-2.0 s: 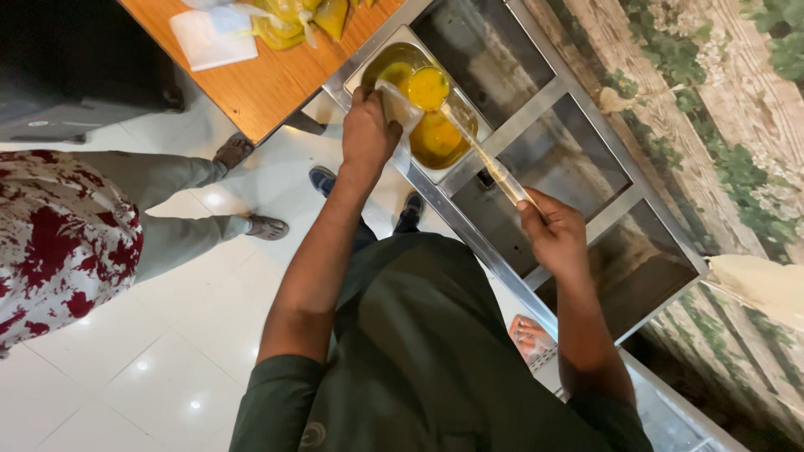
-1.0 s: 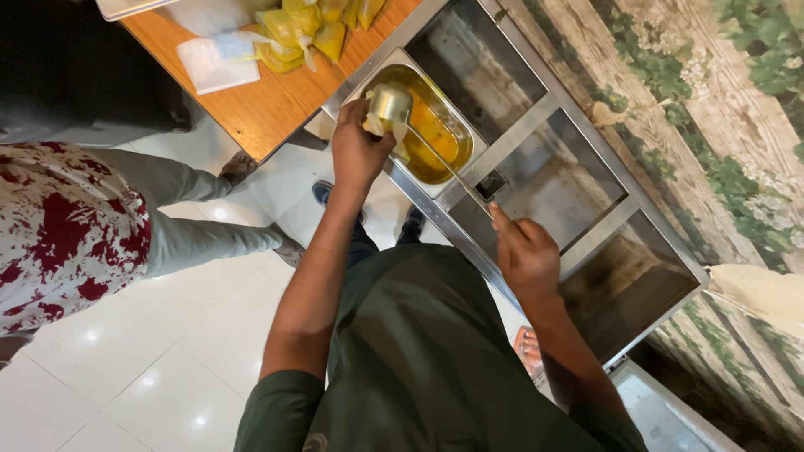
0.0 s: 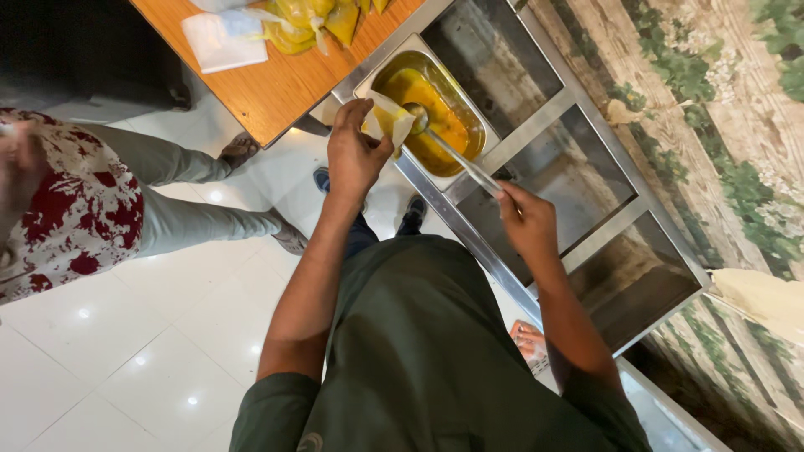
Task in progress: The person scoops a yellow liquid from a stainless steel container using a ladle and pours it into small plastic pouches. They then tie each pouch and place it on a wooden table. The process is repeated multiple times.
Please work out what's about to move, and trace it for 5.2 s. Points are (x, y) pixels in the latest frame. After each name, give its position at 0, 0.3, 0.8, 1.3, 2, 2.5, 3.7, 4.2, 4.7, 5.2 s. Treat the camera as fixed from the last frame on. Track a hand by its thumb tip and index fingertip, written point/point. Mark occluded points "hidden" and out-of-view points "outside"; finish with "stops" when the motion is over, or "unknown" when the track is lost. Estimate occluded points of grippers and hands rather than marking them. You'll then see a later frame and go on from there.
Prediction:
steel ladle: (457, 157) (477, 152) (472, 155) (490, 138) (475, 118) stops
small plastic pouch: (387, 122) (387, 121) (390, 121) (398, 130) (421, 124) (445, 122) (461, 117) (445, 115) (447, 187) (400, 180)
left hand: (386, 138)/(371, 101) (386, 137)/(370, 100) (390, 131)/(369, 97) (402, 140)/(380, 105) (429, 142)/(405, 106) (421, 124)/(414, 110) (434, 109)/(428, 100) (377, 134)/(441, 168) (434, 164)/(471, 181) (422, 194)/(421, 196)
right hand: (498, 192)/(499, 178) (522, 211)/(524, 194) (525, 222)/(520, 197) (515, 167)/(508, 152) (446, 141)/(434, 144) (472, 131)/(479, 126) (505, 114)/(499, 97) (491, 132)/(479, 119) (477, 218)/(468, 209) (438, 223)/(439, 217)

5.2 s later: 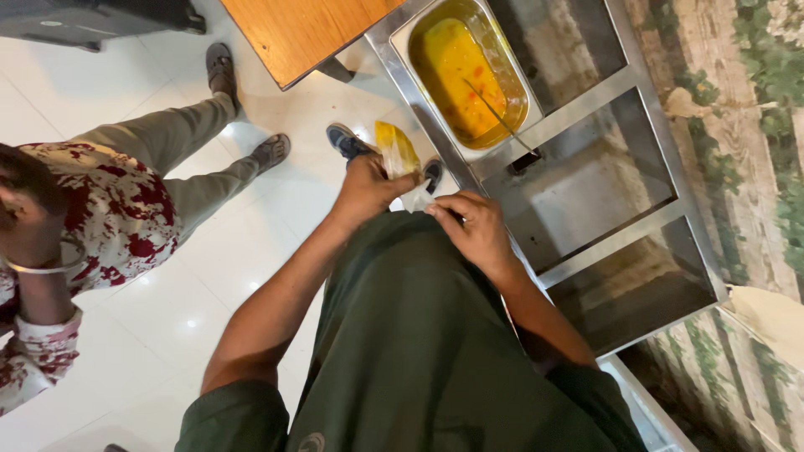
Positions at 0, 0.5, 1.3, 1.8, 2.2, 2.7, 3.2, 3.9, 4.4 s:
small plastic pouch: (400, 157) (376, 158) (373, 152) (388, 187) (382, 173) (376, 176) (383, 152) (420, 147) (384, 168)
left hand: (421, 176)/(419, 176) (382, 190)/(380, 182) (365, 191)/(372, 164) (359, 188)/(360, 167) (367, 184)/(354, 175) (362, 179)/(360, 169) (374, 175)/(367, 161) (400, 159)/(395, 157) (363, 155)/(363, 151)
right hand: (433, 209)/(436, 203) (417, 184)/(419, 176) (401, 167)/(406, 156) (383, 160)/(385, 143) (379, 182)/(383, 165) (387, 176)/(372, 173) (391, 160)/(378, 146) (409, 160)/(428, 140) (384, 161)/(392, 149)

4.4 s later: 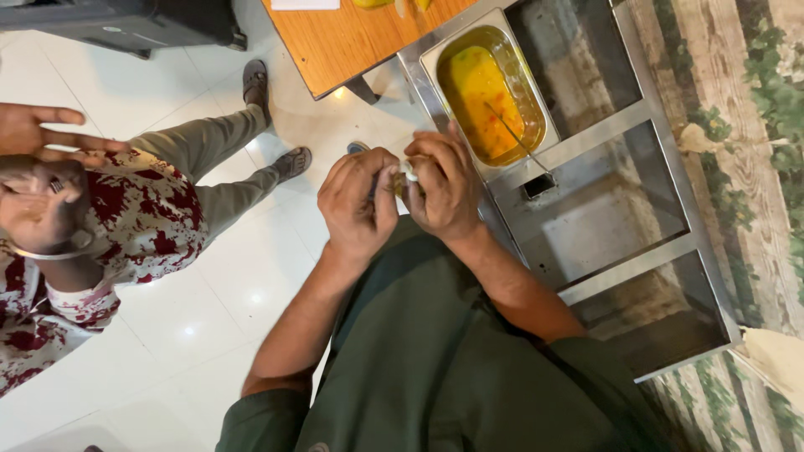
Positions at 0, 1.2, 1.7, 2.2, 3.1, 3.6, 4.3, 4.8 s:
small plastic pouch: (404, 176) (399, 172) (399, 155) (372, 122) outside outside hidden hidden
left hand: (388, 161)/(388, 157) (394, 196)/(389, 197) (415, 174)/(415, 160) (380, 140)/(376, 134) outside outside (301, 36)/(292, 24) (322, 51)/(294, 21)
right hand: (405, 170)/(414, 160) (409, 201)/(402, 181) (403, 161)/(408, 167) (377, 142)/(380, 160) outside outside (328, 17)/outside (324, 3)/outside

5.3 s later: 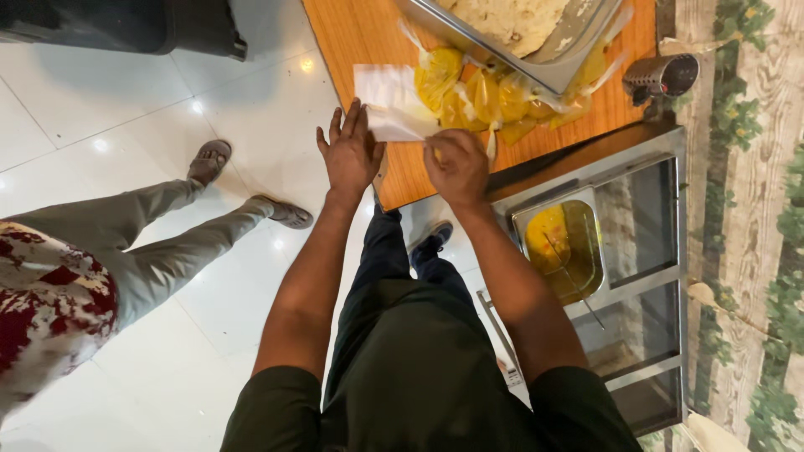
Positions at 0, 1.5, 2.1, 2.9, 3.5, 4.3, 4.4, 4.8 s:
steel ladle: (570, 279) (570, 279) (570, 279) (570, 279) (556, 281) (550, 274) (548, 271) (540, 273)
small plastic pouch: (402, 123) (486, 339) (507, 381) outside (488, 363) (494, 332) (497, 326) (520, 307)
left hand: (385, 147)/(360, 103) (476, 352)/(479, 346) (503, 405)/(504, 393) outside (476, 386)/(483, 372) (483, 353)/(489, 337) (489, 347)/(494, 330) (508, 327)/(515, 308)
right hand: (428, 144)/(431, 142) (522, 334)/(517, 330) (528, 380)/(527, 385) outside (562, 322)/(570, 308) (571, 320)/(568, 312) (568, 315)/(565, 309) (560, 320)/(553, 314)

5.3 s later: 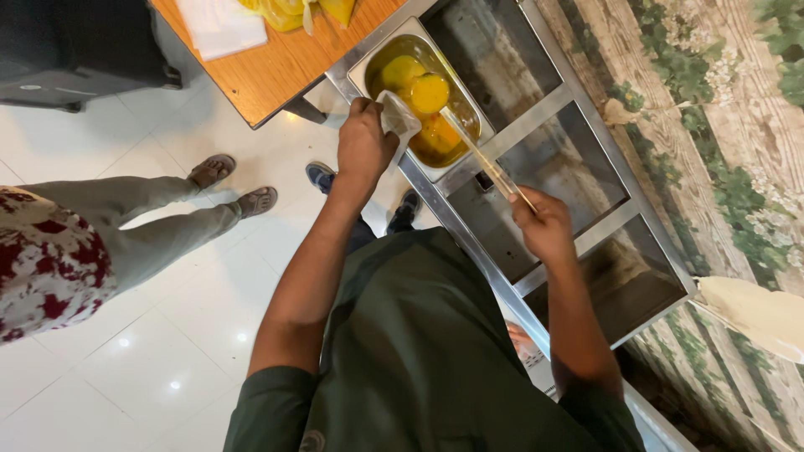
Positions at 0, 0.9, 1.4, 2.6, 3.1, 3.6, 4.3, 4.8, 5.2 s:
steel ladle: (475, 149) (470, 163) (457, 163) (452, 152) stops
small plastic pouch: (398, 119) (401, 116) (397, 129) (373, 128) (370, 170) (341, 190) (288, 196) (295, 212) (341, 219)
left hand: (389, 136)/(380, 107) (407, 128)/(398, 94) (399, 128)/(385, 96) (380, 150)/(359, 116) (360, 180)/(350, 173) (323, 199)/(317, 198) (271, 212)/(263, 202) (289, 208)/(373, 207) (361, 214)/(370, 216)
right hand: (512, 198)/(507, 192) (504, 227)/(507, 211) (503, 233)/(503, 208) (444, 172)/(446, 155) (392, 162)/(392, 153) (358, 176)/(355, 167) (310, 184)/(306, 174) (337, 208)/(317, 210) (378, 234)/(369, 223)

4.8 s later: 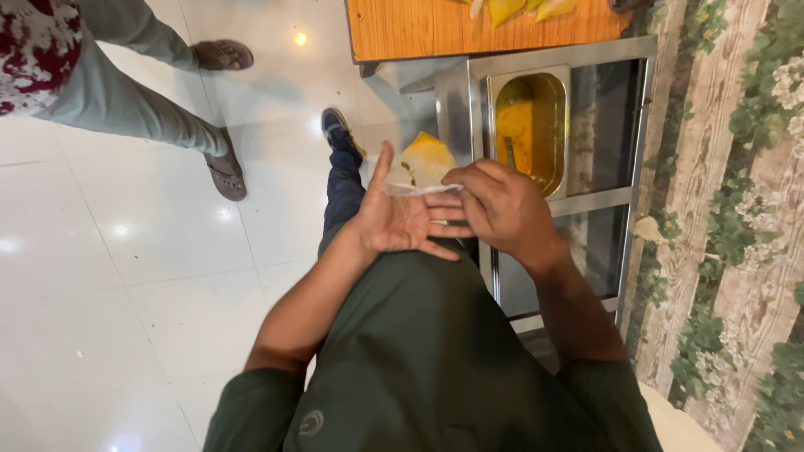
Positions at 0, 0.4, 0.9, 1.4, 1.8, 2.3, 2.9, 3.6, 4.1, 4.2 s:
small plastic pouch: (423, 166) (418, 185) (420, 188) (415, 181) (407, 180) (412, 162) (426, 162) (412, 157) (403, 116) (412, 89)
left hand: (381, 146)/(461, 194) (436, 191)/(435, 195) (410, 217)/(409, 200) (415, 196)/(410, 180) (405, 176)/(400, 166) (418, 183)/(413, 170) (408, 172)/(416, 160) (401, 181)/(395, 184) (395, 137)/(398, 148) (394, 113)/(398, 117)
right hand: (468, 188)/(451, 178) (455, 222)/(451, 207) (441, 210)/(439, 201) (416, 193)/(412, 182) (420, 173)/(403, 165) (426, 167)/(410, 159) (422, 173)/(422, 153) (408, 177)/(408, 170) (397, 141)/(393, 122) (415, 97)/(405, 79)

